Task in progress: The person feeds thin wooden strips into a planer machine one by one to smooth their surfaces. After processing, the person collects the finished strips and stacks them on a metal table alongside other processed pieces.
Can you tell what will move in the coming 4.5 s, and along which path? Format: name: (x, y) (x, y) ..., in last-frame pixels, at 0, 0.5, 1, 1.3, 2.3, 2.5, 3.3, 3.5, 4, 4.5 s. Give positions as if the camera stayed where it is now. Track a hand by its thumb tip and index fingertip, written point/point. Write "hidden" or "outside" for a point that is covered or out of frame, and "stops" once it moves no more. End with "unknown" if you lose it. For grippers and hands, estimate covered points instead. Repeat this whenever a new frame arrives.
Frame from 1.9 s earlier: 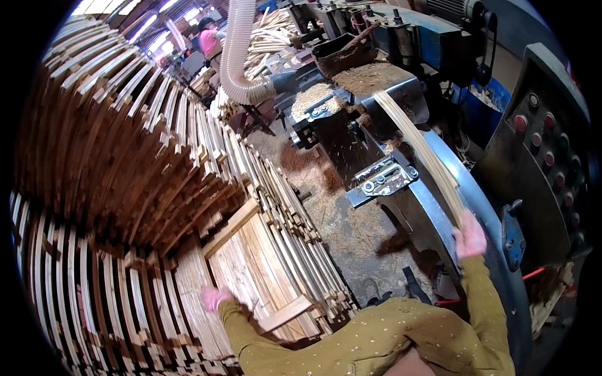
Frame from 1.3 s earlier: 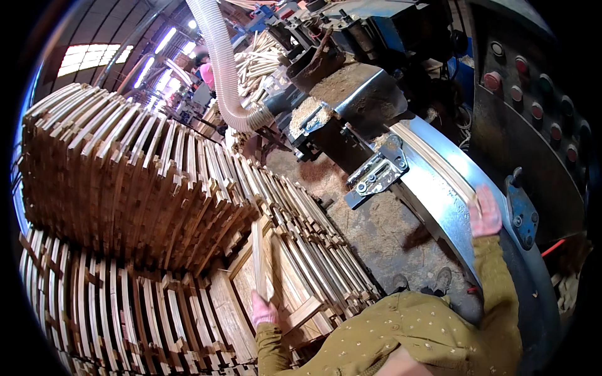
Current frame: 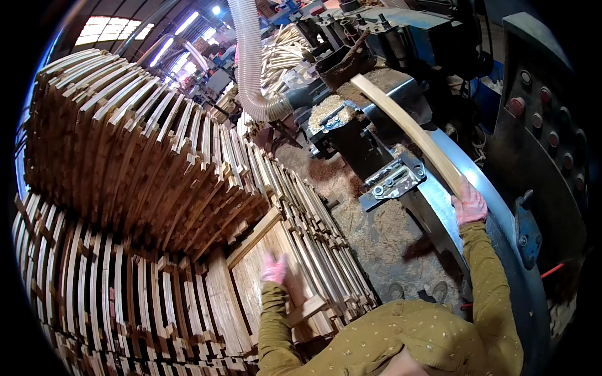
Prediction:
curved wooden strip: (414, 132) (485, 228) (443, 163) (432, 153) hidden hidden hidden hidden hidden hidden
curved wooden strip: hidden (232, 291) (235, 188) (466, 171) (459, 204) (504, 259) (445, 151) (445, 151) hidden hidden
curved wooden strip: hidden hidden hidden hidden hidden (225, 298) (361, 146) (468, 215) (443, 119) (504, 239)
left hand: (286, 256)/(272, 248) (238, 307)/(228, 303) (289, 234)/(267, 217) (451, 204)/(444, 196) (235, 304)/(227, 303) (233, 311)/(225, 308) (418, 192)/(417, 189) (459, 236)/(459, 223) (328, 245)/(322, 235) (226, 310)/(220, 308)
right hand: (456, 201)/(466, 178) (507, 302)/(521, 285) (442, 215)/(451, 191) (469, 254)/(484, 231) (514, 285)/(527, 270) (522, 327)/(537, 325) (433, 249)/(445, 218) (496, 293)/(513, 268) (471, 196)/(486, 172) (517, 310)/(537, 306)

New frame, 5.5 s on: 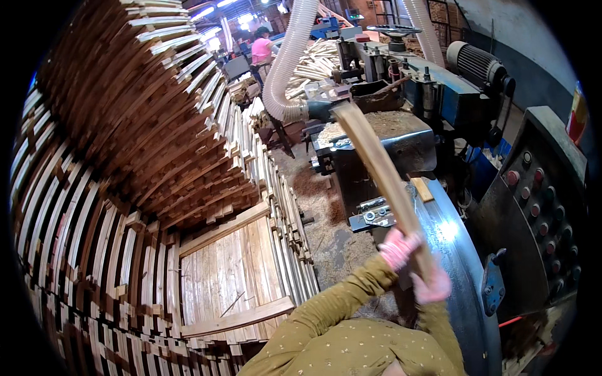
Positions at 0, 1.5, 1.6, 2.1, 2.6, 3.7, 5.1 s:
curved wooden strip: (388, 183) (443, 231) (442, 225) (429, 194) hidden hidden hidden
curved wooden strip: hidden (201, 271) (220, 260) (412, 209) (459, 195) (443, 226) hidden
curved wooden strip: (224, 229) (224, 229) (224, 229) (224, 229) (224, 229) (266, 251) (419, 169)
left hand: (417, 238)/(414, 227) (193, 295)/(185, 289) (209, 288)/(199, 273) (427, 256)/(426, 239) (357, 249)/(353, 235) (250, 257)/(251, 244) (219, 296)/(205, 294)
right hand: (413, 283)/(429, 261) (447, 286)/(471, 280) (439, 267)/(463, 265) (431, 291)/(451, 272) (457, 275)/(472, 263) (438, 271)/(457, 263) (436, 247)/(446, 227)

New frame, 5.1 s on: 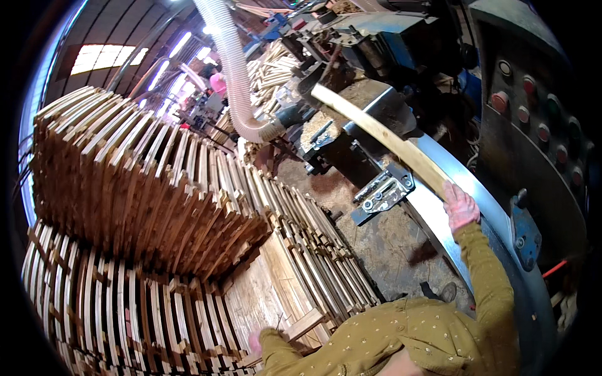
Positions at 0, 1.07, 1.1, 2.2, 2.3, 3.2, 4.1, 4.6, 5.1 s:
curved wooden strip: (390, 139) (453, 196) (445, 193) hidden hidden hidden hidden hidden hidden
curved wooden strip: (293, 332) (312, 362) (311, 363) outside (221, 350) (329, 221) (466, 206) (435, 178) (414, 159)
curved wooden strip: hidden hidden hidden hidden hidden hidden hidden (301, 259) (418, 185)
left hand: (269, 323)/(257, 325) (285, 361)/(272, 366) (286, 361)/(273, 367) outside (280, 360)/(254, 353) (341, 216)/(331, 211) (363, 262)/(343, 251) (310, 274)/(298, 272) (444, 217)/(425, 203)
right hand: (449, 208)/(451, 184) (502, 271)/(500, 259) (497, 261)/(494, 249) (423, 234)/(415, 223) (402, 280)/(388, 259) (472, 224)/(473, 206) (510, 285)/(511, 274) (468, 213)/(467, 199) (473, 272)/(484, 250)

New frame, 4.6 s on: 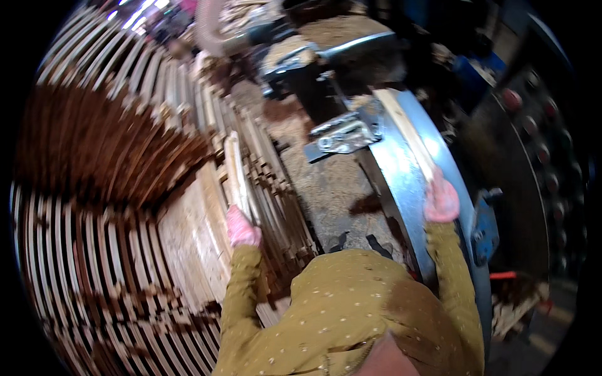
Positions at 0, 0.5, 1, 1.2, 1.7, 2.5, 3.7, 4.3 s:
curved wooden strip: (410, 136) (396, 109) hidden hidden hidden hidden hidden hidden
curved wooden strip: (238, 188) (395, 138) (408, 96) (378, 77) (444, 214) (402, 110) hidden hidden
curved wooden strip: hidden hidden hidden hidden (217, 207) (375, 117) (439, 226) (417, 125)
curved wooden strip: hidden hidden hidden hidden hidden hidden (212, 207) (275, 100)
left hand: (245, 206)/(233, 201) (412, 181)/(394, 159) (339, 200)/(332, 184) (259, 204)/(242, 193) (230, 222)/(221, 213) (405, 159)/(378, 134) (222, 226)/(212, 218) (305, 139)/(257, 111)
right hand: (433, 185)/(437, 171) (426, 248)/(444, 231) (431, 200)/(449, 185) (410, 160)/(428, 140) (450, 291)/(466, 282) (418, 222)/(428, 202) (442, 304)/(454, 293) (402, 173)/(408, 156)

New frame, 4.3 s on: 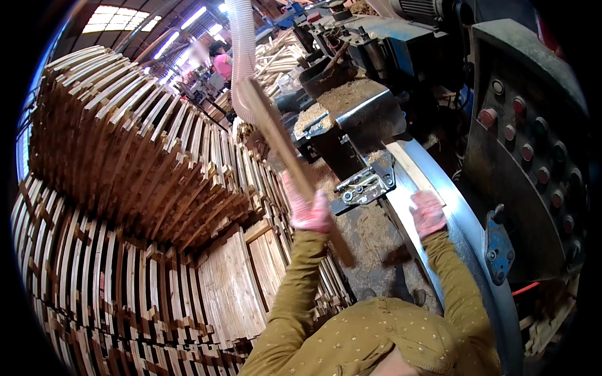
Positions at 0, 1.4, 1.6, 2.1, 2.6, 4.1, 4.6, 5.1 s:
curved wooden strip: (293, 169) (442, 244) (426, 205) (402, 174) hidden hidden hidden hidden
curved wooden strip: hidden (237, 274) (248, 265) (282, 159) (448, 222) (406, 173) hidden hidden
curved wooden strip: hidden hidden hidden hidden hidden (313, 147) (445, 215) (385, 167)
left hand: (320, 197)/(281, 178) (247, 290)/(234, 283) (254, 286)/(241, 276) (329, 198)/(291, 183) (387, 233)/(382, 221) (357, 187)/(333, 172) (382, 240)/(380, 230) (250, 274)/(234, 270)
right hand: (406, 215)/(410, 199) (460, 313)/(467, 302) (452, 273)/(454, 265) (378, 234)/(386, 212) (469, 301)/(479, 289) (383, 246)/(393, 220) (470, 297)/(480, 284) (429, 238)/(438, 219)

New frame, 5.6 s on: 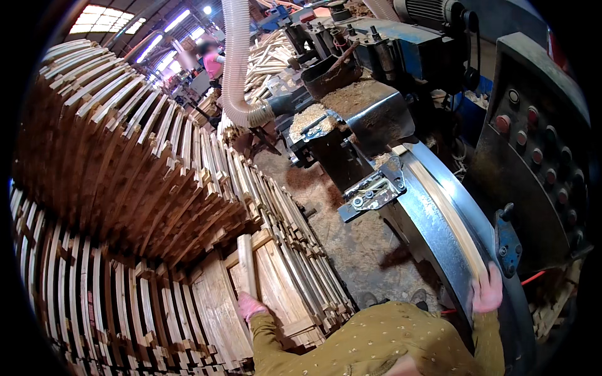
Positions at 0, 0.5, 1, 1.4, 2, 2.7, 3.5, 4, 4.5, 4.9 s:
curved wooden strip: (451, 218) (425, 180) hidden hidden hidden hidden hidden hidden hidden hidden
curved wooden strip: (248, 280) (289, 169) (471, 239) (394, 140) (454, 227) (421, 174) hidden hidden hidden hidden
curved wooden strip: hidden hidden hidden hidden (236, 287) (325, 141) (418, 138) (465, 249) (424, 177) (415, 163)
curved wooden strip: hidden hidden hidden hidden hidden hidden hidden (227, 295) (259, 204) (419, 194)
left hand: (252, 300)/(245, 295) (339, 206)/(312, 186) (396, 251)/(392, 238) (291, 262)/(281, 257) (245, 303)/(236, 303) (384, 192)/(366, 176) (268, 263)/(256, 259) (229, 304)/(223, 300) (282, 238)/(260, 220) (430, 213)/(427, 204)
right hand: (479, 282)/(485, 268) (400, 245)/(411, 211) (487, 311)/(502, 292) (441, 211)/(451, 188) (480, 303)/(490, 289) (411, 224)/(423, 207) (448, 210)/(460, 189) (482, 315)/(494, 299) (447, 216)/(448, 205) (462, 274)/(473, 254)

